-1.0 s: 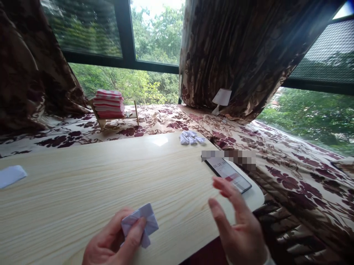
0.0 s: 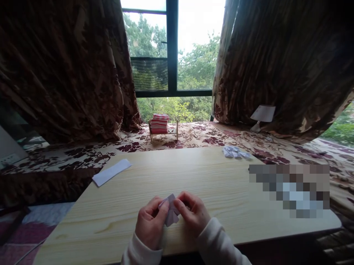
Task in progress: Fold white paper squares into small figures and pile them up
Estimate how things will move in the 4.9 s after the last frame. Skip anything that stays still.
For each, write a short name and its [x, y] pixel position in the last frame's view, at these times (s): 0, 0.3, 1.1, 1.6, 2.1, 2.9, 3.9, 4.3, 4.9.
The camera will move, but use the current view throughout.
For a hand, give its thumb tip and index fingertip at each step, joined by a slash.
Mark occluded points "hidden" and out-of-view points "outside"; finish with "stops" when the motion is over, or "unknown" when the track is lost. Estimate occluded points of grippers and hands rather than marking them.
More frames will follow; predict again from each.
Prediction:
folded white paper figure: [170, 210] [175, 208] [176, 193] [176, 192] [177, 191] [177, 189] [179, 195] stops
left hand: [170, 200]/[172, 212] [175, 202]/[176, 213] [176, 196]/[179, 205] [177, 196]/[179, 209] [180, 199]/[182, 205] [182, 198]/[182, 196] [183, 203]/[182, 208] [186, 205]/[185, 208] [185, 204]/[183, 213]
right hand: [174, 199]/[178, 208] [179, 195]/[179, 207] [182, 205]/[179, 206] [184, 200]/[181, 207] [182, 197]/[183, 201] [184, 195]/[183, 198] [184, 200]/[182, 206] [184, 201]/[180, 203] [185, 201]/[182, 202]

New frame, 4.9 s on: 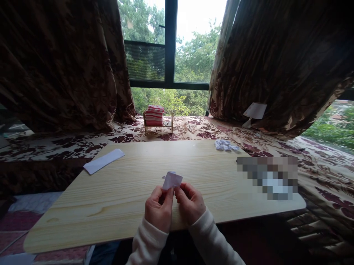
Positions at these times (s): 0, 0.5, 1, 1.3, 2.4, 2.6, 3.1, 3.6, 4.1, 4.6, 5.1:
folded white paper figure: [172, 181] [171, 181] [173, 183] [171, 186] [172, 191] [171, 192] [171, 192] [170, 192] [170, 190] [171, 190] [173, 189]
left hand: [175, 189]/[173, 197] [166, 181]/[162, 181] [165, 182]/[161, 177] [168, 183]/[166, 181] [171, 186]/[172, 195] [170, 185]/[173, 193] [171, 184]/[173, 194] [166, 184]/[170, 187] [168, 185]/[171, 189] [169, 185]/[173, 188] [173, 188]/[174, 190]
right hand: [175, 186]/[172, 187] [177, 184]/[176, 195] [176, 187]/[173, 191] [177, 188]/[176, 190] [178, 190]/[172, 190] [178, 192]/[170, 190] [176, 194]/[168, 193] [180, 191]/[175, 190] [178, 191]/[174, 192] [177, 190]/[177, 193] [178, 189]/[178, 192]

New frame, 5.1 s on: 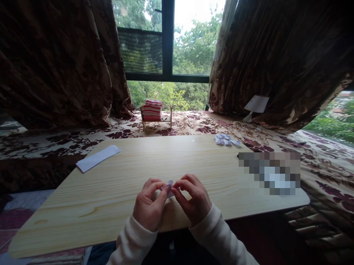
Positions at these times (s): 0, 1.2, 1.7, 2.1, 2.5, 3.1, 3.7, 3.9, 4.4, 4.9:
folded white paper figure: [170, 188] [172, 182] [169, 183] [170, 186] [171, 184] [174, 185] [173, 188] [175, 190] [167, 179] [168, 181]
left hand: [169, 188]/[170, 189] [167, 188]/[170, 184] [167, 189]/[171, 189] [165, 189]/[170, 191] [166, 187]/[166, 182] [167, 185]/[169, 186] [167, 187]/[169, 188] [172, 188]/[173, 193] [162, 179]/[163, 188] [166, 180]/[168, 185]
right hand: [175, 189]/[174, 191] [179, 184]/[177, 188] [176, 187]/[174, 190] [177, 187]/[175, 189] [181, 184]/[178, 186] [187, 177]/[184, 182] [182, 183]/[180, 187] [184, 181]/[180, 181] [177, 189]/[169, 183] [175, 188]/[168, 187]

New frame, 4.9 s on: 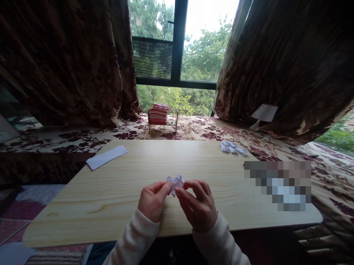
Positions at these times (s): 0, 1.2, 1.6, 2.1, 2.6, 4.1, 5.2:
left hand: [173, 183]/[175, 188] [179, 194]/[181, 195] [173, 189]/[176, 192] [172, 188]/[173, 189] [172, 189]/[175, 191] [177, 191]/[175, 197] [182, 194]/[184, 195]
right hand: [182, 192]/[176, 190] [186, 189]/[183, 191] [186, 191]/[181, 190] [186, 191]/[184, 186] [185, 191]/[180, 189] [191, 181]/[183, 189] [189, 191]/[187, 187]

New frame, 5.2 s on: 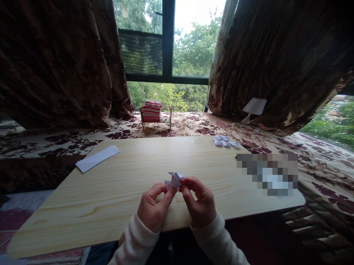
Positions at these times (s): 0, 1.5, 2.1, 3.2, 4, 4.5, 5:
folded white paper figure: [174, 181] [175, 188] [174, 179] [174, 187] stops
left hand: [176, 190]/[178, 192] [170, 187]/[171, 199] [169, 187]/[168, 185] [179, 192]/[178, 191] [179, 194]/[179, 197] [177, 192]/[178, 192] [178, 192]/[180, 198]
right hand: [183, 187]/[181, 183] [183, 192]/[181, 196] [184, 180]/[181, 190] [182, 182]/[177, 188] [182, 184]/[178, 190] [182, 183]/[179, 188] [185, 187]/[181, 181]

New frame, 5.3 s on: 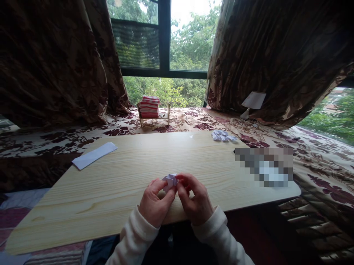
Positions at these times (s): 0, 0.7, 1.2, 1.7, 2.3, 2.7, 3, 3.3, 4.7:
left hand: [175, 188]/[178, 187] [172, 185]/[174, 190] [172, 187]/[172, 196] [174, 186]/[173, 196] [174, 189]/[175, 194] [171, 185]/[173, 189] [171, 185]/[174, 188] [174, 185]/[177, 185] [175, 188]/[177, 190]
right hand: [179, 185]/[175, 179] [184, 190]/[175, 185] [179, 189]/[173, 190] [179, 188]/[176, 192] [180, 183]/[177, 189] [179, 180]/[176, 180] [175, 183]/[174, 185] stops

